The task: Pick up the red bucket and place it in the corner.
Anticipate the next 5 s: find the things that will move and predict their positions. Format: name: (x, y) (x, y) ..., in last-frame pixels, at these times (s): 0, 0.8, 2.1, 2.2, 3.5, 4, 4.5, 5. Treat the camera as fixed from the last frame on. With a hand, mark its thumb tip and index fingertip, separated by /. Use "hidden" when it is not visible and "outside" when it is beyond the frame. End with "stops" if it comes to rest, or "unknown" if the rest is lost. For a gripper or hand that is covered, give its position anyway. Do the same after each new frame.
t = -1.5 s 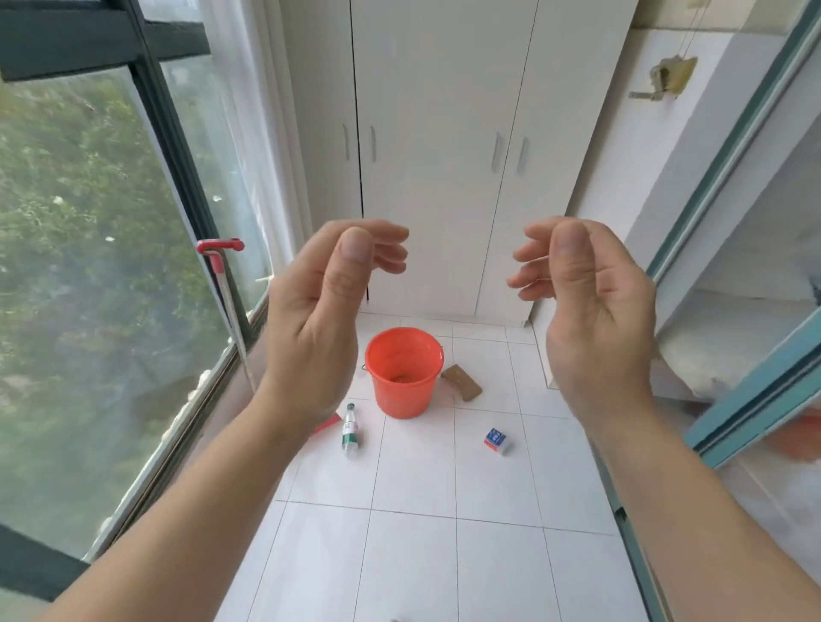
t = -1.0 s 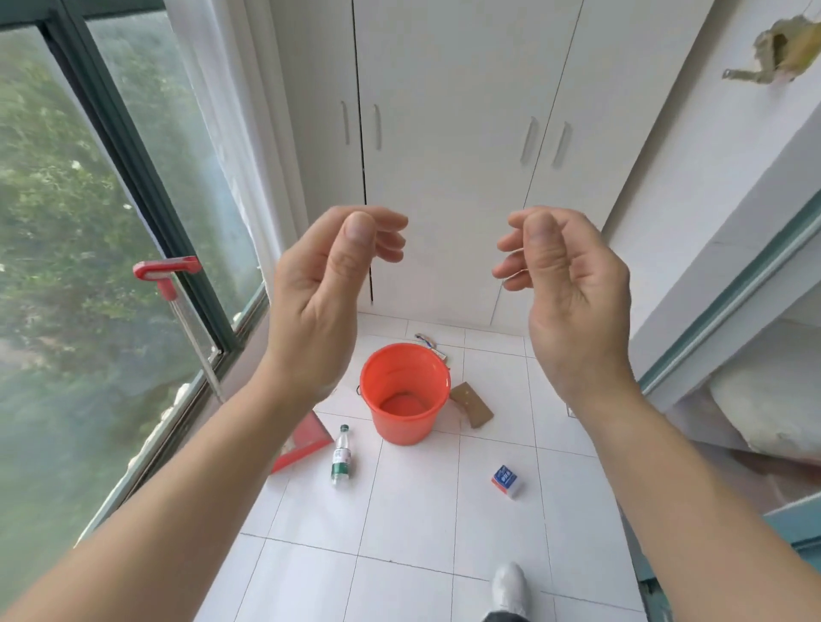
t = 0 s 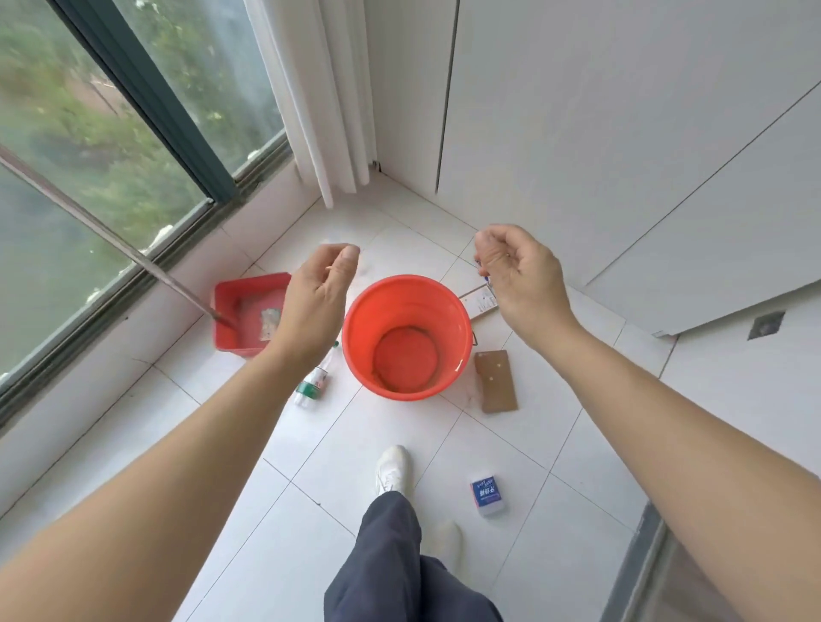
red plastic bucket: (407, 339) (406, 343) (395, 253) (389, 232) outside hidden hidden hidden
left hand: (350, 247)/(364, 250) (363, 325)/(348, 322) (286, 183)/(285, 202) (253, 148)/(255, 173) unknown
right hand: (478, 229)/(472, 239) (447, 312)/(457, 300) (466, 166)/(487, 151) (474, 122)/(493, 111) unknown

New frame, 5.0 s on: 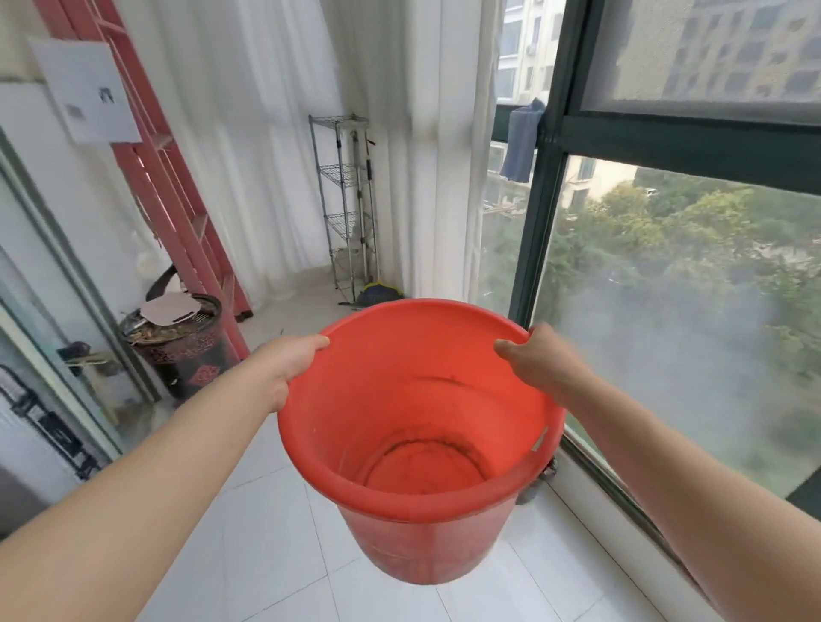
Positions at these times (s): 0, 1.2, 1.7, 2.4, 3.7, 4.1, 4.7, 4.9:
red plastic bucket: (421, 433) (307, 288) (318, 258) (300, 239) (287, 201) (273, 196) (279, 211) (280, 220)
left hand: (330, 343)/(336, 359) (242, 235)/(245, 245) (265, 211)/(265, 220) (255, 198)/(256, 205) (254, 173)/(255, 180) (244, 169)/(244, 170) (251, 188)/(251, 194) (253, 199)/(253, 206)
right hand: (497, 338)/(523, 343) (343, 228)/(364, 226) (343, 207)/(359, 209) (317, 193)/(332, 194) (299, 170)/(309, 173) (287, 170)/(296, 174) (290, 184)/(297, 188) (291, 195)/(298, 198)

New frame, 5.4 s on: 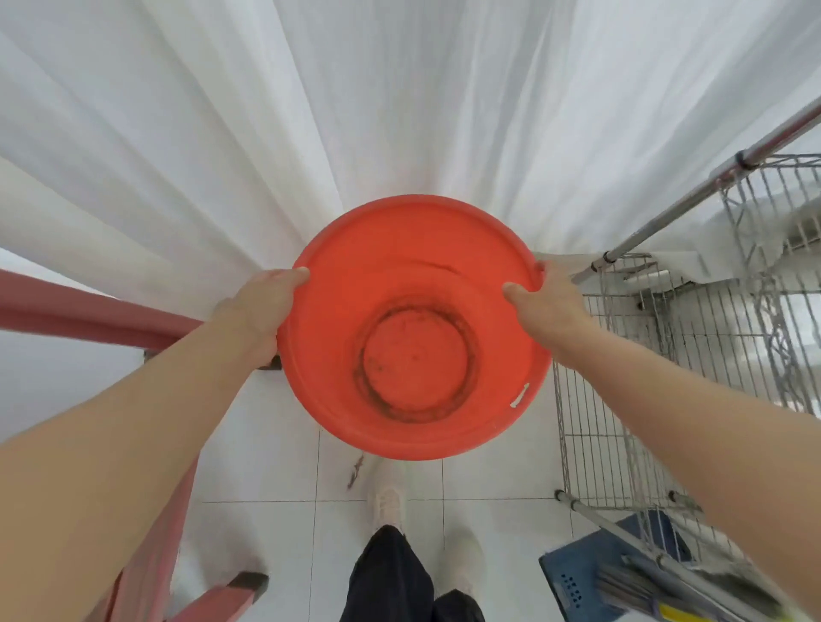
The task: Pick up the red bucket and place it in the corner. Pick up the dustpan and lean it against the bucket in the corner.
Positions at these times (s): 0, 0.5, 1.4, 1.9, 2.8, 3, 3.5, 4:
red plastic bucket: (414, 328) (424, 306) (418, 291) (430, 327) stops
left hand: (307, 266)/(312, 275) (352, 275)/(360, 279) (361, 254)/(360, 256) (307, 45)/(318, 39) unknown
right hand: (505, 279)/(529, 262) (492, 280)/(508, 263) (477, 265)/(480, 248) (497, 78)/(471, 34) unknown

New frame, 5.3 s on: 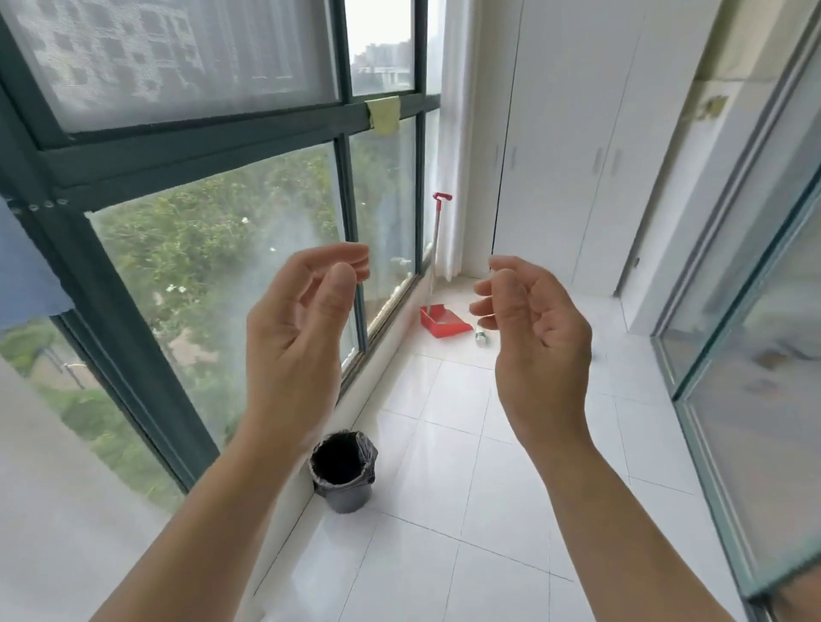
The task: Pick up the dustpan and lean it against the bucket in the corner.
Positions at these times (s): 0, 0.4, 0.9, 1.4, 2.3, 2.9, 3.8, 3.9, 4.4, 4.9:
red long-handled dustpan: (443, 321) (443, 321) (443, 321) (443, 321) (443, 321) (443, 321) (443, 321) (443, 321) (443, 321) (456, 208)
left hand: (347, 269)/(371, 250) (405, 219)/(423, 211) (494, 173)/(506, 169) (496, 151)/(503, 149) (470, 138)/(475, 135) (459, 148)/(463, 145) (439, 168)/(438, 166) (442, 173)/(439, 171) (439, 195)/(433, 195) (437, 214)/(431, 217)
right hand: (500, 272)/(481, 261) (547, 250)/(535, 242) (598, 183)/(590, 183) (568, 160)/(563, 160) (514, 140)/(512, 139) (496, 135)/(494, 136) (454, 149)/(453, 149) (456, 153)/(454, 151) (446, 180)/(441, 179) (437, 198)/(432, 198)

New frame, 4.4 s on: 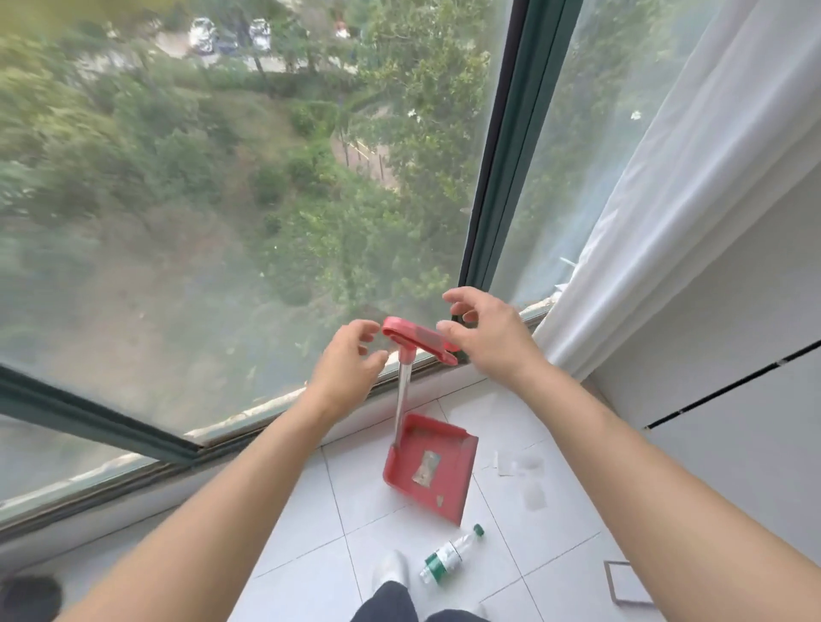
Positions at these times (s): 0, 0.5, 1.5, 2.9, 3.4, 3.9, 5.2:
red long-handled dustpan: (430, 466) (409, 432) (392, 557) hidden hidden hidden hidden
left hand: (383, 349)/(379, 327) (395, 370)/(390, 359) (350, 404)/(350, 388) unknown
right hand: (437, 320)/(440, 294) (398, 342)/(391, 328) (306, 376)/(317, 376) unknown

